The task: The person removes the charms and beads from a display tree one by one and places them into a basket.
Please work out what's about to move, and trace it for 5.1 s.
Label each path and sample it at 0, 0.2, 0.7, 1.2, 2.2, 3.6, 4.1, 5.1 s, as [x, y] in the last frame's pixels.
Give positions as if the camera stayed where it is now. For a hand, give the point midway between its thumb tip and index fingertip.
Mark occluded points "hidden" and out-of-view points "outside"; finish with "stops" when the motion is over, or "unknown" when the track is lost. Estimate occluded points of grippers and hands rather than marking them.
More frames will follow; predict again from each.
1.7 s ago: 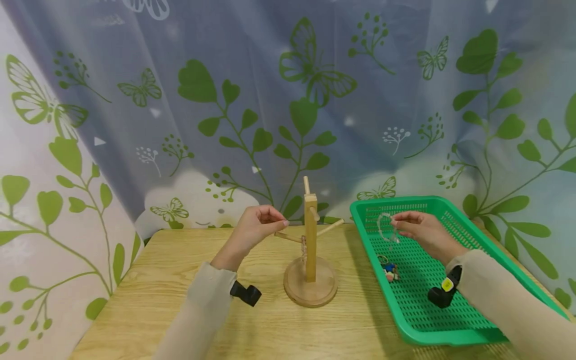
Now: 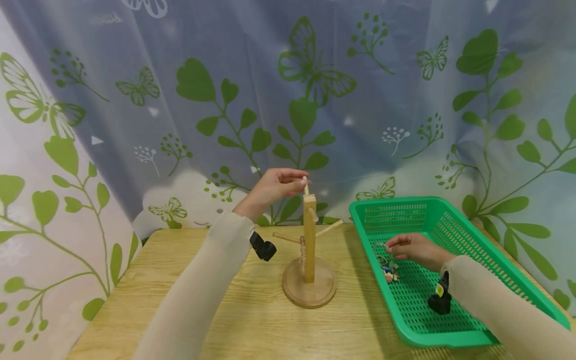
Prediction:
wooden display tree: [309, 256] [309, 256] [308, 256] [302, 254] [286, 252] [276, 256] stops
left hand: [308, 179] [309, 179] [306, 181] [293, 180] [266, 186] [249, 193] [245, 197] [246, 199]
right hand: [380, 245] [381, 245] [382, 243] [383, 237] [366, 231] [312, 270] [295, 288] [288, 273]

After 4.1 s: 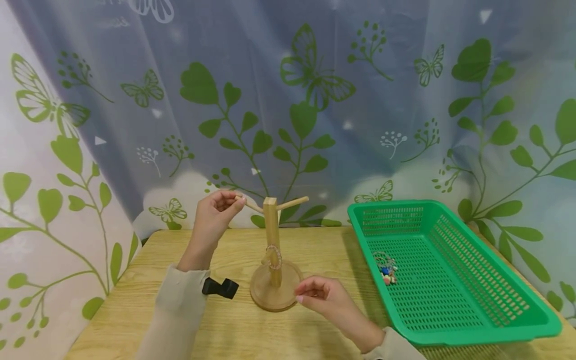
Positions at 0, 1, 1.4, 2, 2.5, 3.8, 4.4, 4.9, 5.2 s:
pale pink bead bracelet with charm: [273, 258] [273, 258] [273, 258] [273, 257] [273, 259] [268, 268] [266, 271] [264, 275] [271, 272]
right hand: [295, 288] [288, 274] [283, 270] [280, 261] [278, 258] [272, 255] [269, 257] [268, 260] [275, 257]

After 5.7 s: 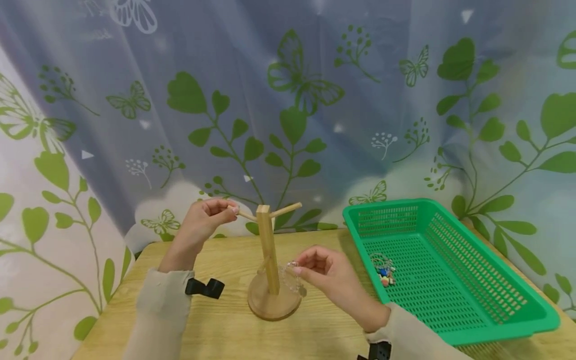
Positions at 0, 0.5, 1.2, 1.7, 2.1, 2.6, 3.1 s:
pale pink bead bracelet with charm: [293, 277] [318, 272] [369, 240] [386, 235] [386, 244] [380, 253] [380, 262]
right hand: [294, 262] [320, 257] [369, 227] [384, 223] [382, 230] [377, 238] [372, 250]

